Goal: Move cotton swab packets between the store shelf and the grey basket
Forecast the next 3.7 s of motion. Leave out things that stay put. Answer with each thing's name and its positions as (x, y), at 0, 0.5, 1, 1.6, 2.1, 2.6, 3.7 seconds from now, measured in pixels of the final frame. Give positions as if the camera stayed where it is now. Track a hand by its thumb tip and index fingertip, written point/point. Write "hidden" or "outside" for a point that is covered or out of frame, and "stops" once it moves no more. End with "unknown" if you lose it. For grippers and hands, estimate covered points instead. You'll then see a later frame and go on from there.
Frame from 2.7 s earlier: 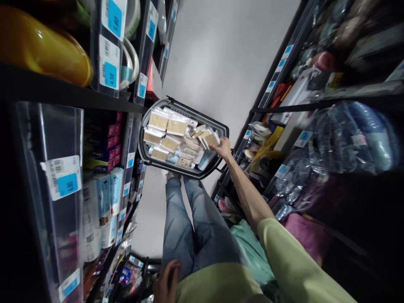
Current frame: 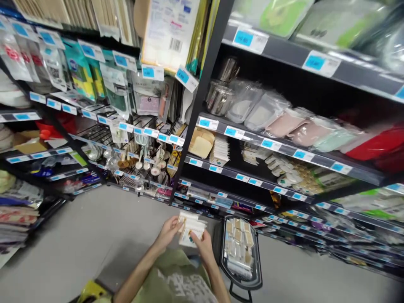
stack of white cotton swab packets: (192, 230) (206, 228) (187, 228) (160, 216) (196, 224) (208, 220) (267, 208)
left hand: (184, 222)/(185, 220) (161, 217)/(164, 216) (179, 224)/(180, 230) (154, 217)/(153, 221) (194, 231)/(193, 223) (209, 219)/(203, 215) (272, 210)/(261, 203)
right hand: (191, 231)/(192, 225) (210, 228)/(208, 225) (194, 228)/(195, 227) (227, 227)/(223, 226) (199, 224)/(204, 219) (243, 226)/(243, 228) (271, 211)/(266, 200)

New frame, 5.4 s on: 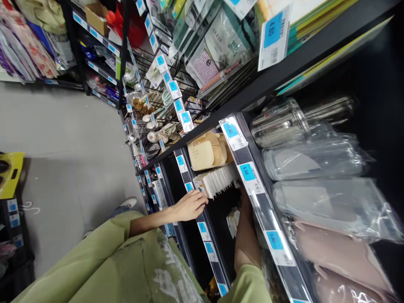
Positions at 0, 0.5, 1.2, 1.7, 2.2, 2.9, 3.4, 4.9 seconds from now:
left hand: (205, 206)/(207, 206) (205, 205)/(207, 206) (186, 252)/(184, 255) (137, 292)/(138, 291) outside (158, 286)/(158, 283) (148, 271)/(147, 268) unknown

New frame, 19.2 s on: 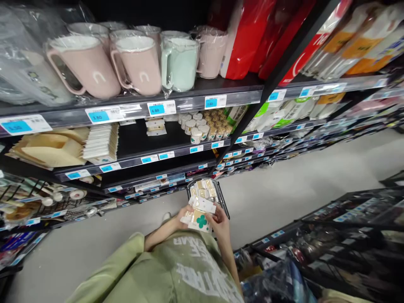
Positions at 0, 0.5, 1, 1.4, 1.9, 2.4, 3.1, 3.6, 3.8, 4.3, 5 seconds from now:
bunch of cotton swab packets with green clover logo: (199, 215) (199, 213) (201, 215) (191, 206) (198, 215) (198, 219) (192, 220) (197, 221) (195, 220) (196, 220) (191, 219)
left hand: (191, 211)/(194, 219) (196, 208)/(205, 210) unknown
right hand: (207, 213)/(212, 204) (207, 214)/(212, 208) (204, 218)/(214, 211) (223, 212)/(224, 209) (211, 213)/(207, 213) (213, 211)/(201, 212) (224, 214)/(226, 215) unknown

